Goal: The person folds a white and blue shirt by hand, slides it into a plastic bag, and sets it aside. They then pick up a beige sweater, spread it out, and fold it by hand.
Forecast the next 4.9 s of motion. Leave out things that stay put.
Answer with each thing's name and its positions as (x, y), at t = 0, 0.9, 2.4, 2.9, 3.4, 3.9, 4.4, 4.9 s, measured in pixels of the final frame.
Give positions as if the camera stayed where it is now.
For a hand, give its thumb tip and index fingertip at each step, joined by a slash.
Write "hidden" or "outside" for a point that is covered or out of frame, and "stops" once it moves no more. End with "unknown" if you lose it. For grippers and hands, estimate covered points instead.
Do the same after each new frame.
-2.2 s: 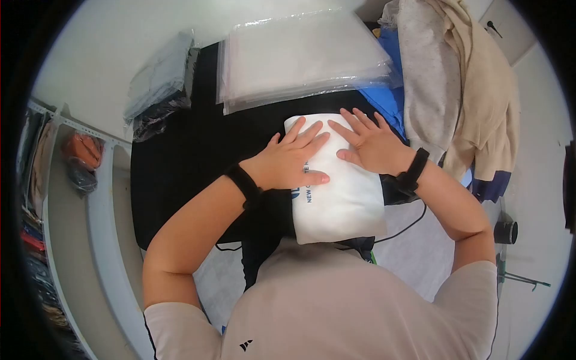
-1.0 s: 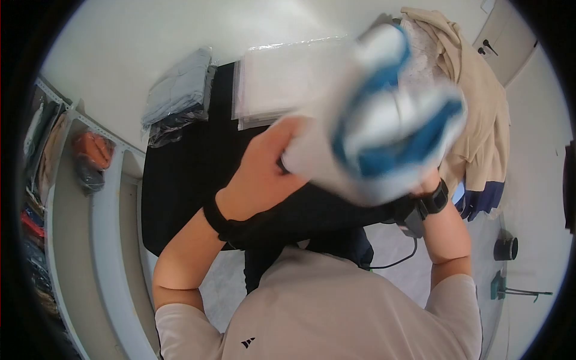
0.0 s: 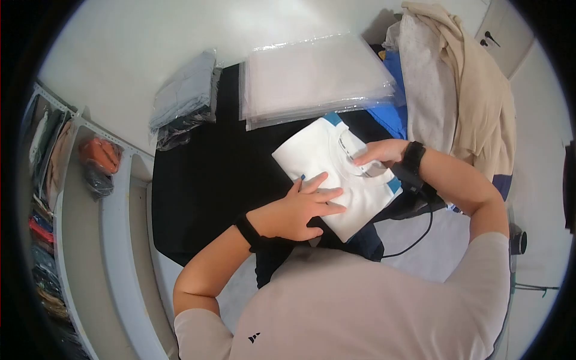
white and blue shirt: (335, 175) (385, 163) (438, 180) (429, 187) (355, 215) (356, 206) (351, 182) (343, 158)
clear plastic bag: hidden (310, 75) (318, 133) (304, 144) (297, 136) (297, 126) (286, 138) (275, 138)
left hand: (315, 232)/(344, 213) (245, 111)/(247, 99) (305, 217)/(306, 181) (315, 220)/(311, 188) (298, 187)/(307, 154) (291, 181)/(306, 142) (298, 193)/(316, 159) (303, 201)/(321, 166)
right hand: (353, 165)/(346, 167) (400, 180)/(397, 158) (452, 209)/(444, 187) (445, 209)/(436, 190) (372, 216)/(363, 191) (375, 208)/(364, 182) (365, 182)/(356, 172) (353, 163)/(345, 151)

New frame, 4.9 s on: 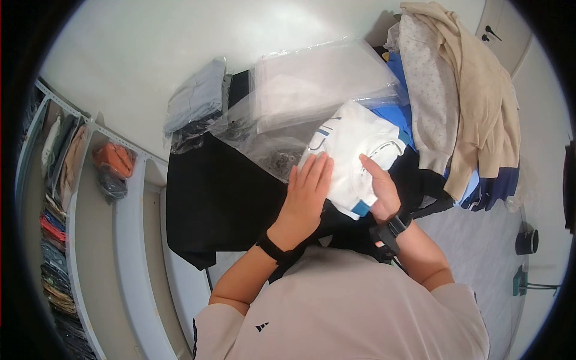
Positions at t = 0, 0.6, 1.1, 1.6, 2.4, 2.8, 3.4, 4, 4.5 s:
white and blue shirt: (351, 155) (333, 164) (321, 163) (314, 167) (307, 163) (309, 153) (278, 113) (281, 118) (281, 118)
clear plastic bag: (286, 137) (280, 156) (276, 152) (288, 155) (305, 165) (314, 160) (300, 147) (299, 156) (301, 162)
left hand: (314, 196)/(330, 162) (366, 251)/(376, 222) (361, 220)/(342, 192) (340, 236)/(342, 214) (341, 237)/(342, 219) (334, 239)/(335, 220) (332, 236)/(337, 218) (321, 242)/(323, 222) (222, 155)/(233, 164)
right hand: (361, 159)/(353, 149) (350, 169)/(335, 161) (339, 168)/(323, 158) (333, 176)/(315, 168) (318, 168)/(304, 161) (315, 162)/(306, 153) (286, 117)/(271, 116) (289, 148)/(290, 142) (346, 106)/(348, 107)

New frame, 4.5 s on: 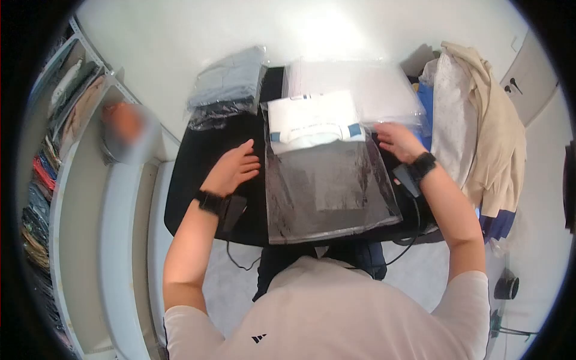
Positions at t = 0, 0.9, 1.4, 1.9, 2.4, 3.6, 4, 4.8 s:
white and blue shirt: (314, 121) (324, 119) (332, 172) (330, 170) (331, 170) (329, 181) (327, 179) (322, 177)
clear plastic bag: (324, 166) (330, 165) (333, 207) (330, 206) (331, 205) (330, 179) (330, 175) (323, 172)
left hand: (249, 141)/(255, 153) (285, 128)/(281, 130) (277, 190)/(282, 168) (250, 224)/(269, 200) (274, 227)/(284, 213) (268, 191)/(270, 208) (267, 189)/(270, 204) (313, 199)/(320, 163)
right hand: (376, 124)/(375, 125) (381, 118)/(381, 118) (393, 188)/(392, 168) (412, 207)/(394, 184) (390, 224)/(385, 214) (392, 185)/(389, 206) (401, 188)/(403, 182) (338, 194)/(338, 168)

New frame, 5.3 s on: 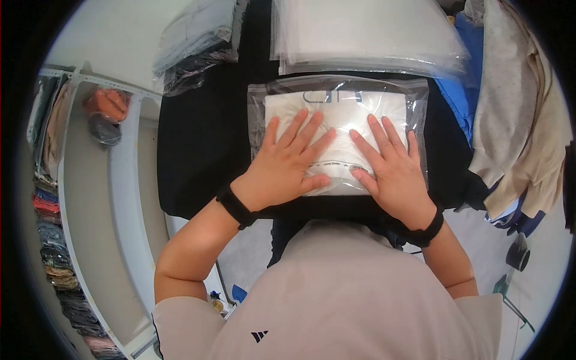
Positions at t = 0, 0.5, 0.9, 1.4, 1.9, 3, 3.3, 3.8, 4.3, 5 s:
white and blue shirt: (337, 142) (336, 143) (338, 145) (335, 144) (332, 140) (339, 148) (340, 146) (323, 144) (319, 123) (325, 140)
clear plastic bag: (337, 138) (337, 138) (338, 140) (336, 140) (333, 137) (339, 143) (340, 143) (323, 143) (316, 123) (326, 145)
left hand: (326, 181)/(331, 133) (326, 181)/(330, 133) (318, 179)/(328, 134) (316, 173)/(331, 118) (318, 172)/(328, 118) (284, 199)/(297, 166) (271, 176)/(282, 154) (206, 168)/(220, 130) (243, 156)/(251, 155) (250, 143)/(271, 147)

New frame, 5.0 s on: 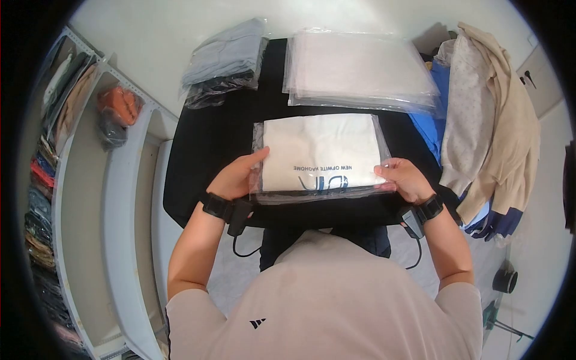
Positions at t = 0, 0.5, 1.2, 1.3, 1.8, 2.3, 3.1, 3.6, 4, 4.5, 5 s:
white and blue shirt: (321, 153) (320, 152) (196, 22) (207, 28) (217, 39) (222, 42) stops
clear plastic bag: (321, 157) (318, 155) (194, 23) (206, 29) (217, 39) (225, 43) stops
beige sweater: (508, 130) (508, 130) (508, 130) (508, 130) (508, 130) (508, 130) (508, 130) (513, 118) (535, 81) (383, 167) (372, 158)
left hand: (266, 147)/(279, 155) (270, 158)/(280, 149) (169, 53)/(168, 48) (193, 51)/(188, 50) (219, 53)/(206, 60) (221, 55)/(235, 61) (452, 330)/(486, 316) (386, 165)/(465, 154) (343, 75)/(352, 54) (335, 147)/(346, 150) (335, 161)/(343, 152)
right hand: (377, 169)/(375, 172) (383, 167)/(378, 157) outside (306, 22)/(299, 23) (413, 113)/(404, 108) (416, 125)/(408, 122) (517, 115)/(518, 105) (513, 83)/(514, 88) unknown

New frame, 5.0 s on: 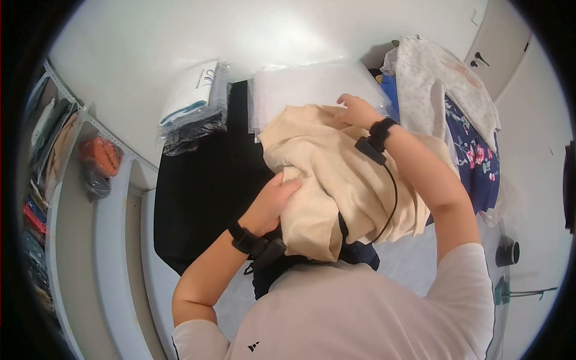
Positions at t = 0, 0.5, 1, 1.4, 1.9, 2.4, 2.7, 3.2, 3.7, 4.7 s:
beige sweater: (337, 175) (310, 163) (258, 137) (79, 121) (193, 149) (272, 149) (282, 156) (278, 162) (292, 166) (300, 179)
left hand: (300, 182)/(307, 174) (214, 165)/(222, 151) (77, 149)/(86, 139) unknown
right hand: (335, 115)/(338, 106) (385, 78)/(383, 78) outside unknown

